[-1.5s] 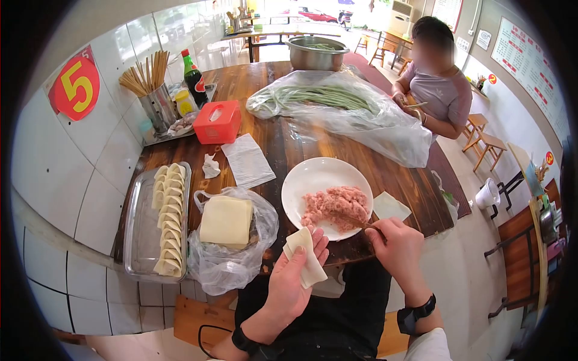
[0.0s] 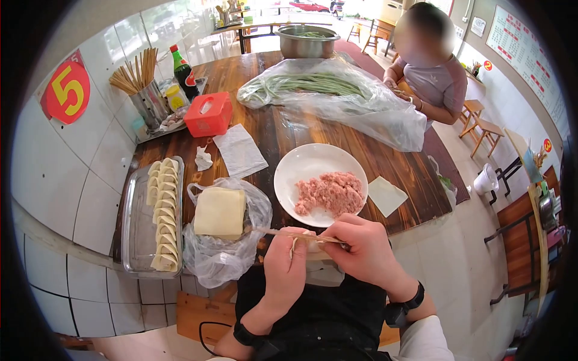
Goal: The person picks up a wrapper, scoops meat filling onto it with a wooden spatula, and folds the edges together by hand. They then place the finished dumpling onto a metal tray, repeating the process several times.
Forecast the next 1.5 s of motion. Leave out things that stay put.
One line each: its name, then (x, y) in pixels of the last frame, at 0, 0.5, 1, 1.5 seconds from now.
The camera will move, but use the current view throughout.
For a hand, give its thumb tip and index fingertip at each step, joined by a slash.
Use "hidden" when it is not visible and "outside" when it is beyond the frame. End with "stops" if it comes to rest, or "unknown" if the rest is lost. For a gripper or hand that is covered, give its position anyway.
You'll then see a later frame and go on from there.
pale dumpling wrapper: (301, 242) (310, 244) (307, 248) (142, 200)
flat wooden spatula: (303, 236) (289, 234) (328, 231) (346, 210)
left hand: (301, 237)/(306, 236) (311, 244)/(319, 226) (309, 249)/(308, 225) (145, 206)/(144, 184)
right hand: (328, 242)/(327, 237) (322, 233)/(324, 227) (318, 242)/(327, 240) (341, 243)/(344, 238)

